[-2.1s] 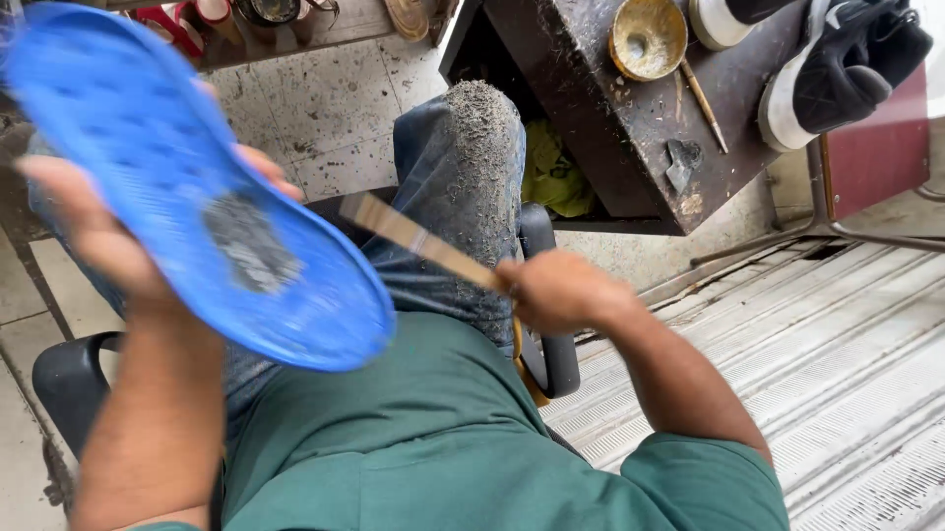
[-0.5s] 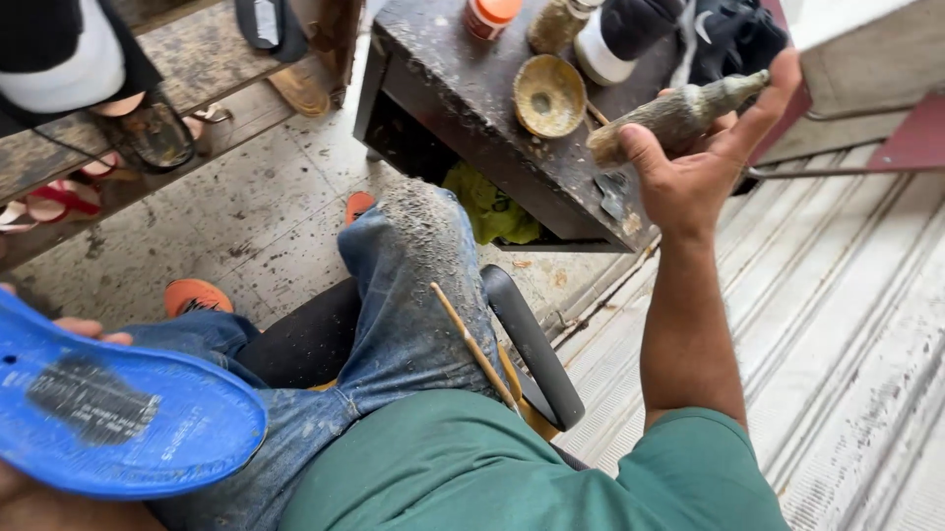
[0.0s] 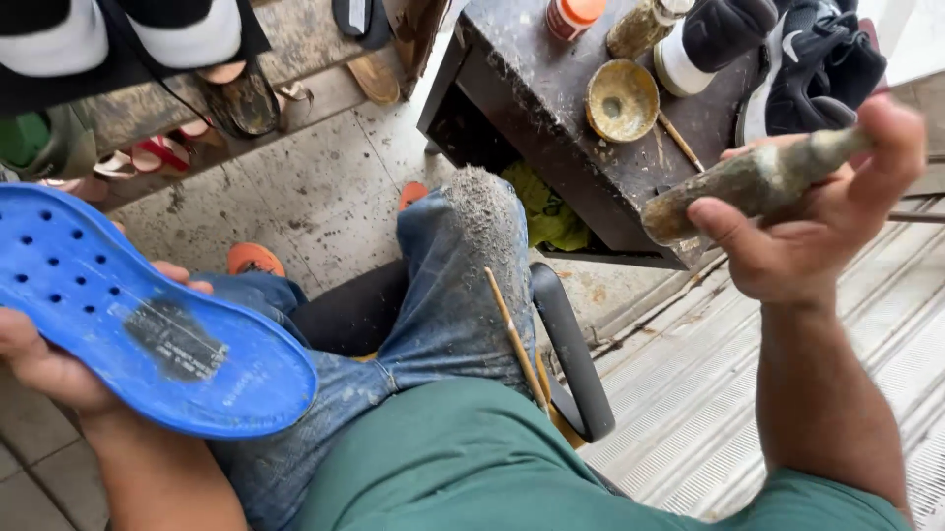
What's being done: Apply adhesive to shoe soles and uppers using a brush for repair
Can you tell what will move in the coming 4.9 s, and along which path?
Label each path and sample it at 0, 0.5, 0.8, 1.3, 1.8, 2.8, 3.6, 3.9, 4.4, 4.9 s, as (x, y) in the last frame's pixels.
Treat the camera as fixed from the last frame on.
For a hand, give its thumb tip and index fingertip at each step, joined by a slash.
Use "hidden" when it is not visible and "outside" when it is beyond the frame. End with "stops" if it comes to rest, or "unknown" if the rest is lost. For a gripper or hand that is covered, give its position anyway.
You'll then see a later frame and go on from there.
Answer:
crusty glue bottle with nozzle: (753, 183) (795, 174) (825, 167) (762, 176) (673, 187) (679, 111) (652, 100) (651, 99) (656, 97) (661, 109)
left hand: (8, 316)/(118, 230) outside/(114, 221) outside/(119, 228) outside/(121, 229) (2, 315)/(131, 229) (17, 315)/(120, 234) (5, 319)/(114, 233) stops

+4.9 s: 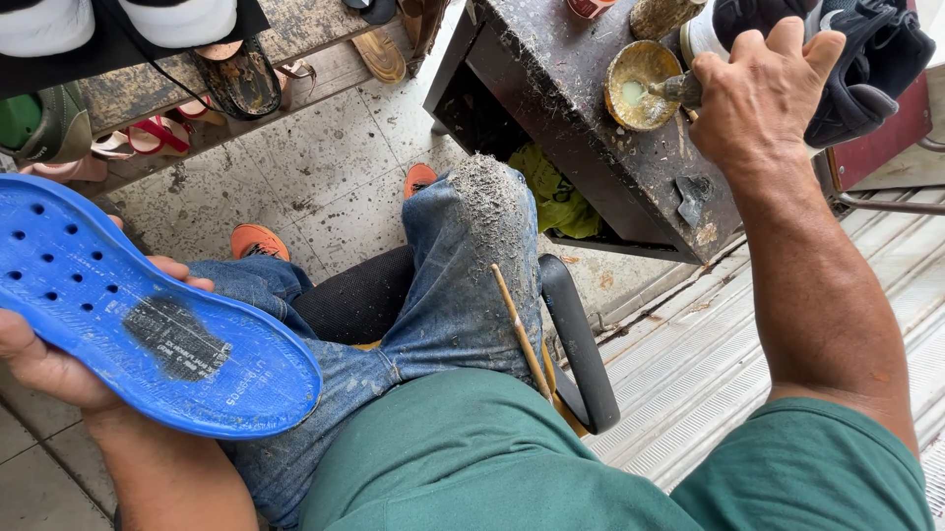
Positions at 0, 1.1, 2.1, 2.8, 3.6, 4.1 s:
blue shoe sole: (140, 313) (119, 322) (244, 328) (479, 373) (488, 358) (503, 376)
long wooden-handled brush: (521, 333) (521, 333) (577, 312) (827, 130) (859, 147) (817, 71)
crusty glue bottle with nozzle: (690, 89) outside hidden hidden hidden hidden
left hand: outside/(114, 226) outside/(103, 236) (142, 310)/(246, 248) (439, 326)/(505, 313) (462, 324)/(517, 319) (470, 367)/(512, 306)
right hand: (714, 120)/(705, 83) outside (566, 342)/(561, 320) (789, 129)/(833, 131) (812, 124)/(818, 125) (702, 98)/(718, 86)

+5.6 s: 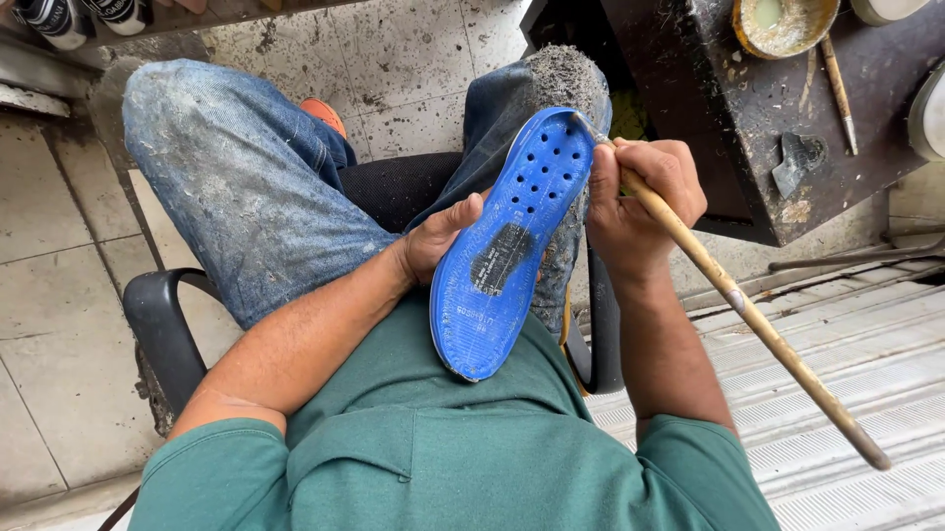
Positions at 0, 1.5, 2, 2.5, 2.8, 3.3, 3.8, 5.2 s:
blue shoe sole: (509, 243) (513, 248) (514, 245) (513, 249) (514, 249) (515, 250) (518, 249) (519, 207)
long wooden-handled brush: (731, 292) (758, 152) (720, 266) (758, 173) (721, 230) (755, 167) (843, 155) (668, 279)
left hand: (478, 203)/(536, 186) (490, 197)/(543, 185) (487, 194)/(542, 186) (499, 204)/(551, 192) (493, 197)/(544, 188) (497, 203)/(547, 188) (493, 214)/(538, 204) (435, 163)/(527, 197)
right hand: (601, 144)/(612, 157) (608, 145)/(627, 161) (562, 225)/(569, 240) (611, 157)/(624, 168) (557, 208)/(577, 212) (596, 172)/(616, 180) (683, 149)/(718, 141) (521, 221)/(541, 222)

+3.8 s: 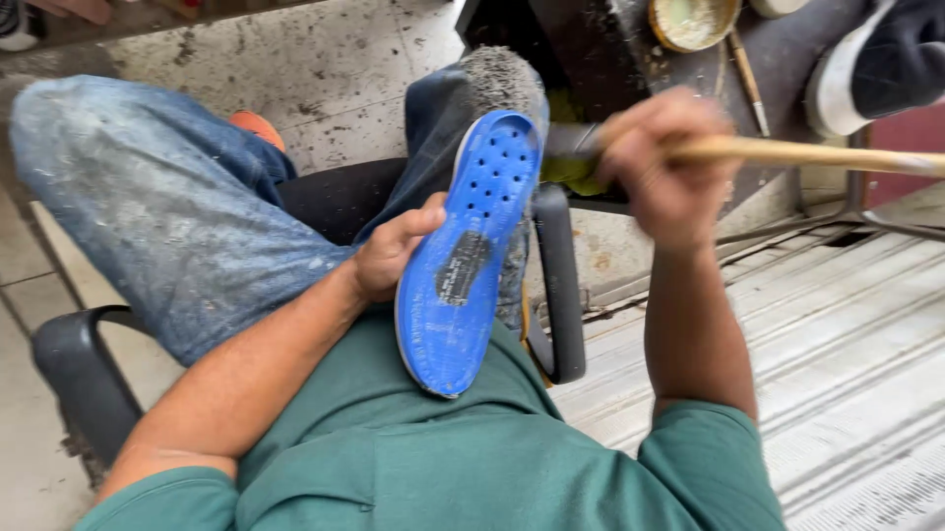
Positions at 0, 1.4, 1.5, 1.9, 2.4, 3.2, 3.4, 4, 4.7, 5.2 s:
blue shoe sole: (468, 254) (467, 211) (466, 205) (468, 204) (467, 209) (467, 209) (470, 201) (476, 214) (435, 178) (435, 161)
long wooden-handled brush: (753, 150) (611, 274) (628, 240) (605, 334) (641, 291) (614, 229) (597, 227) (707, 240) (850, 35) (642, 149)
left hand: (441, 220)/(485, 208) (378, 171)/(474, 201) (374, 170)/(472, 201) (386, 175)/(473, 199) (383, 170)/(474, 205) (387, 173)/(473, 207) (396, 172)/(476, 204) (399, 174)/(485, 208) (293, 292)/(344, 128) (407, 249)/(320, 115)
right hand: (616, 150)/(646, 141) (469, 226)/(489, 226) (507, 186)/(523, 198) (446, 245)/(463, 256) (501, 188)/(510, 203) (476, 205)/(492, 216) (455, 237)/(477, 234) (625, 107)/(632, 122) (759, 11)/(776, 12) (658, 121)/(618, 120)

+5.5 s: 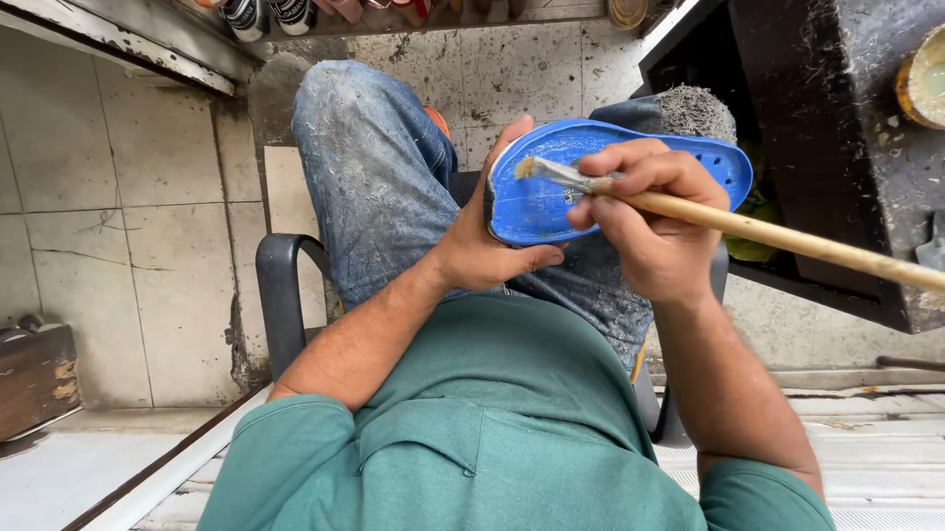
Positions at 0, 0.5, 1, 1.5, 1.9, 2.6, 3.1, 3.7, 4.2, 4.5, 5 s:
blue shoe sole: (608, 180) (597, 178) (553, 307) (537, 318) (539, 321) (539, 322) (549, 320) (544, 321) (541, 313) (546, 311) (597, 266)
long wooden-handled brush: (738, 226) (788, 236) (816, 337) (818, 342) (776, 264) (809, 225) (785, 208) (799, 297) (793, 265) (800, 226) outside
left hand: (557, 255)/(516, 125) (550, 262)/(557, 99) (483, 150)/(619, 167) (497, 164)/(615, 188) (502, 171)/(599, 203) (492, 168)/(622, 202) (521, 165)/(615, 210) (515, 160)/(617, 194) (505, 168)/(604, 195) (517, 162)/(614, 207) (575, 236)/(625, 278)
right hand: (602, 195)/(627, 191) (627, 172)/(650, 172) (608, 214)/(610, 209) (627, 206)/(645, 215) (609, 230)/(626, 232) (647, 211)/(677, 216) (629, 227)/(660, 224) (657, 206)/(689, 202) (639, 217)/(668, 215) (643, 209)/(660, 214) outside

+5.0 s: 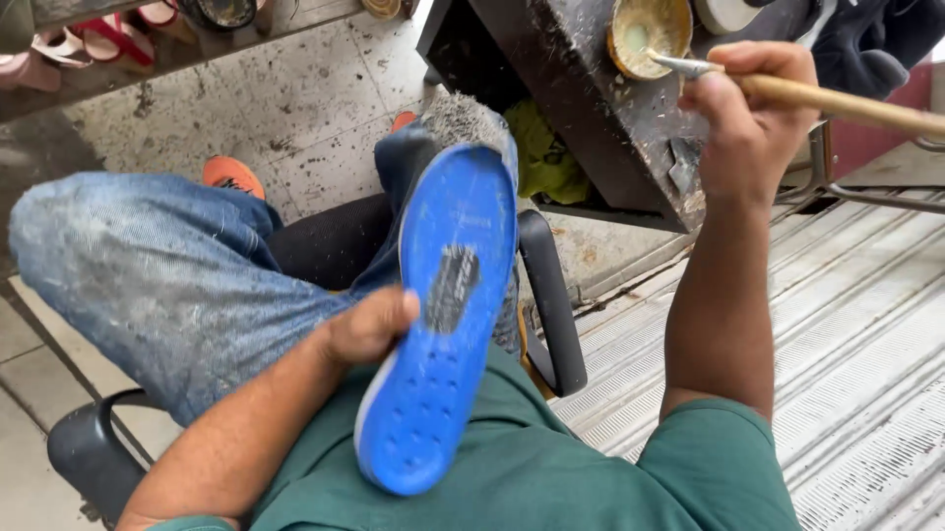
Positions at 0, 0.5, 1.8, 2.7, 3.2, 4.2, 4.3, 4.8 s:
blue shoe sole: (443, 314) (419, 216) (392, 202) (427, 210) (412, 205) (389, 175) (363, 163) (272, 98)
long wooden-handled brush: (805, 94) (806, 42) (552, 150) (512, 316) (594, 212) (537, 247) (507, 267) (585, 164)
left hand: (409, 302)/(473, 307) (413, 171)/(457, 207) (321, 219)/(425, 185) (387, 234)/(430, 194) (357, 220)/(439, 196) (346, 227)/(390, 146) (348, 220)/(364, 130) (287, 183)/(275, 80)
right hand: (713, 72)/(724, 69) (686, 21)/(702, 19) (446, 199)/(459, 191) (412, 303)/(431, 307) (493, 165)/(504, 175) (445, 227)/(464, 234) (402, 260)/(416, 263) (471, 180)/(472, 159)

